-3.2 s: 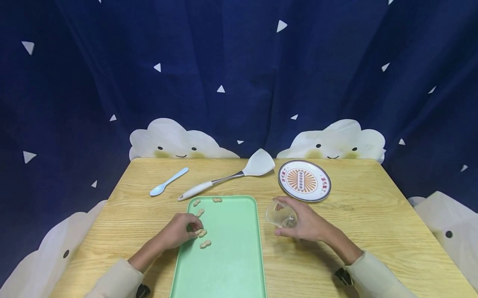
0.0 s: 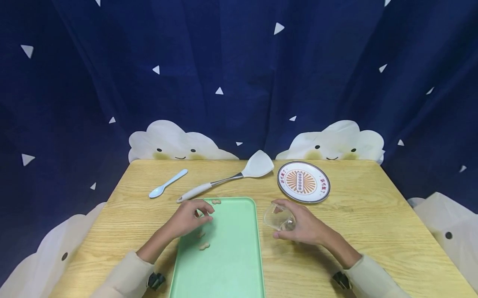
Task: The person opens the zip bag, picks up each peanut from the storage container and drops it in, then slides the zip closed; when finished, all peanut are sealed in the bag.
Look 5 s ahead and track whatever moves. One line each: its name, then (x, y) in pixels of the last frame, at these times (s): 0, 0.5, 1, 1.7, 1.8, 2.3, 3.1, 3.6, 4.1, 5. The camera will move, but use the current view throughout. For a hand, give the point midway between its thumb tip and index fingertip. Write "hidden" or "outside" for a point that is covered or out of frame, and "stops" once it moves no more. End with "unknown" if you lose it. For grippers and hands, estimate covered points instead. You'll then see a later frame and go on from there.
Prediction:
peanut in shell: (202, 235) (202, 235) (203, 232) (244, 209) (254, 208) hidden hidden hidden hidden hidden
peanut in shell: (204, 246) (204, 246) (204, 246) (204, 246) (204, 246) (204, 246) (204, 246) (204, 246) (206, 244) (249, 213)
left hand: (216, 217) (206, 232) (207, 233) (247, 210) (257, 209) (276, 214) (236, 223) (211, 237) (212, 244) (253, 214)

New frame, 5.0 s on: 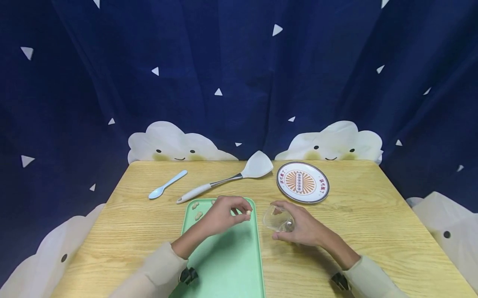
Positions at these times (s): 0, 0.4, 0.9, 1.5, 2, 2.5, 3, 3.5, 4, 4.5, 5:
peanut in shell: (248, 213) (271, 214) hidden hidden hidden hidden hidden hidden hidden hidden hidden
peanut in shell: (199, 216) (199, 216) (199, 216) (199, 216) (199, 216) (200, 213) (208, 210) (243, 203) (270, 210) hidden hidden
left hand: (253, 215) (272, 213) (263, 214) (219, 211) (204, 215) (203, 215) (211, 212) (246, 204) (273, 212) (268, 210) (232, 205)

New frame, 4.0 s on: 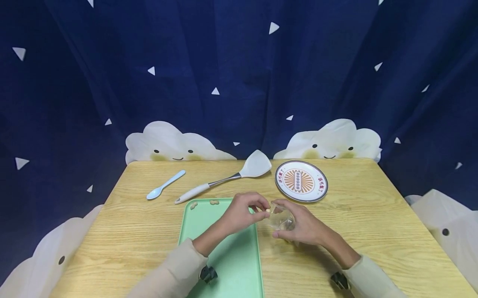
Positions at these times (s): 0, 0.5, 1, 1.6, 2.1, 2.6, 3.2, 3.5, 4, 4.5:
peanut in shell: (193, 206) (193, 206) (193, 206) (193, 206) (195, 205) (198, 207) (230, 198) (254, 203) hidden hidden
left hand: (272, 211) (266, 210) (231, 205) (200, 203) (199, 206) (201, 207) (235, 199) (258, 203) (270, 211) (242, 202)

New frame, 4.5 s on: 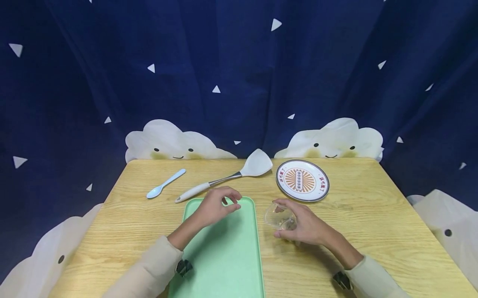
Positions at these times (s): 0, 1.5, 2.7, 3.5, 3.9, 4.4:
peanut in shell: hidden (217, 203) (267, 207) hidden hidden hidden
left hand: (243, 202) (220, 205) (269, 207) (271, 203) (274, 204) (277, 215)

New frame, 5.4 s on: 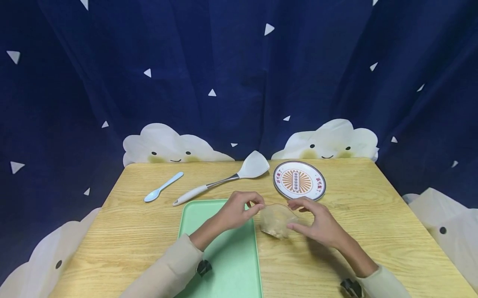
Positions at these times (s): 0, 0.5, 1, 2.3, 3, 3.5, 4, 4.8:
left hand: (266, 207) (262, 207) (265, 210) (268, 208) (272, 210) (275, 210) stops

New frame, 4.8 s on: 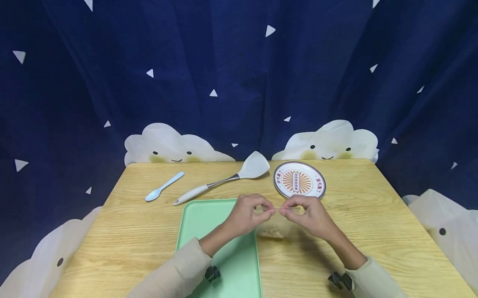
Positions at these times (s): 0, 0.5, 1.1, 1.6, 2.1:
left hand: (276, 211) (269, 211) (263, 211) (260, 211) (263, 215)
right hand: (283, 211) (289, 210) (296, 210) (298, 210) (302, 213)

